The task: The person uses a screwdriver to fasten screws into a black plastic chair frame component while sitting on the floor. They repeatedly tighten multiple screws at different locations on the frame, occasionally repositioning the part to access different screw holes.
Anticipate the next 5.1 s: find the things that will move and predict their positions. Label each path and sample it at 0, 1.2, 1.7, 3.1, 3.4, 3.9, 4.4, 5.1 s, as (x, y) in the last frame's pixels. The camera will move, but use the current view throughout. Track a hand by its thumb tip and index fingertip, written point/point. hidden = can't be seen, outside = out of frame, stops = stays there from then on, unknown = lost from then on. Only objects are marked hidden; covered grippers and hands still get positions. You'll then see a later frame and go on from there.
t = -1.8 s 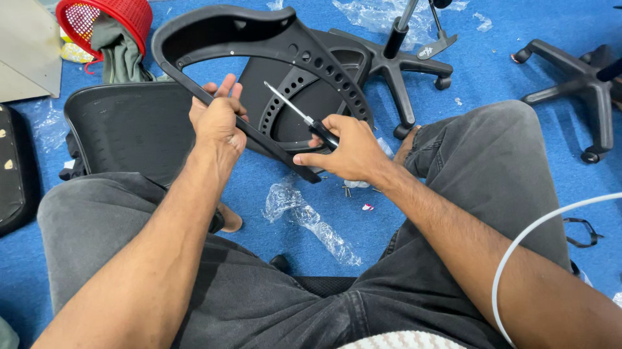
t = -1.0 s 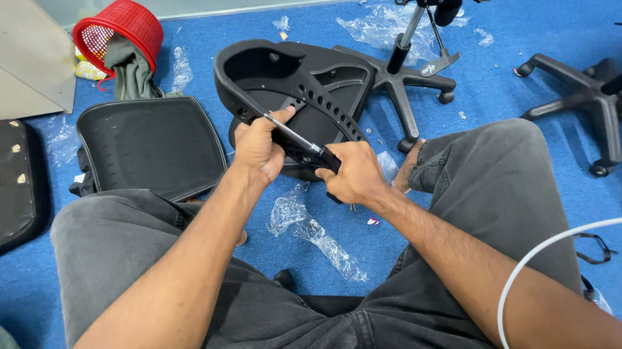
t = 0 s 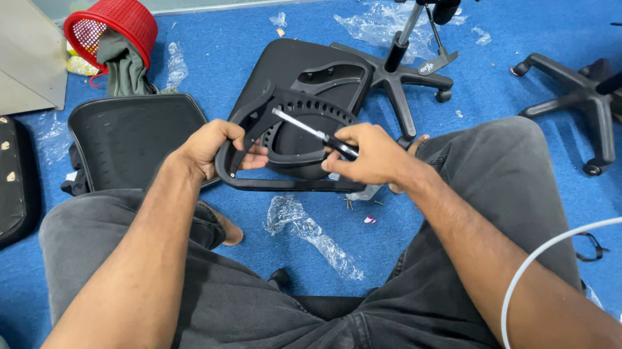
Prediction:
black plastic chair armrest frame: (287, 136) (298, 137) (297, 139) (287, 155) (274, 150) (273, 137) stops
black-handled screwdriver: (323, 137) (320, 145) (318, 148) (314, 155) (303, 166) (307, 148) stops
left hand: (239, 144)/(257, 141) (262, 149)/(270, 144) (266, 150)/(268, 146) (262, 164)/(268, 160) (249, 154)/(251, 153) (264, 146)/(257, 147) (268, 145)/(263, 146) (264, 154)/(261, 149)
right hand: (331, 166)/(333, 156) (336, 152)/(333, 143) (333, 155)/(331, 146) (324, 156)/(333, 150) (310, 162)/(317, 180) (316, 156)/(323, 147) (313, 159)/(315, 144) (314, 158)/(320, 148)

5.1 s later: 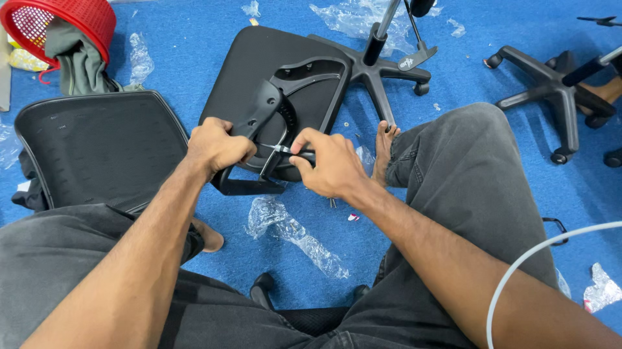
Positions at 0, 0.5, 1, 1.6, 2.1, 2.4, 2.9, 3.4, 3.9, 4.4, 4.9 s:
right hand: (296, 161)/(301, 150) (298, 164)/(298, 151) (301, 158)/(306, 148) (295, 151)/(300, 161) (294, 159)/(299, 154) (292, 153)/(297, 162) (288, 147)/(294, 159) (289, 151)/(287, 136) (287, 151)/(289, 148) (289, 146)/(287, 149) (288, 158)/(289, 149)

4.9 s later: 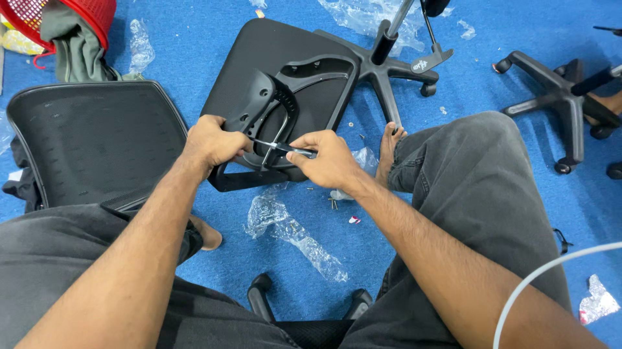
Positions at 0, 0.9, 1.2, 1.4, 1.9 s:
black plastic chair armrest frame: (255, 128) (248, 136) (243, 138) (242, 139) (231, 115)
black-handled screwdriver: (282, 147) (290, 164) (299, 167) (308, 161) (309, 120)
left hand: (245, 146)/(238, 142) (241, 130)/(221, 124) (252, 124)/(227, 132) (251, 130)/(227, 136) (206, 107)/(198, 113)
right hand: (289, 157)/(290, 148) (300, 170)/(302, 164) (307, 175)/(312, 166) (311, 176)/(320, 162) (315, 131)/(323, 131)

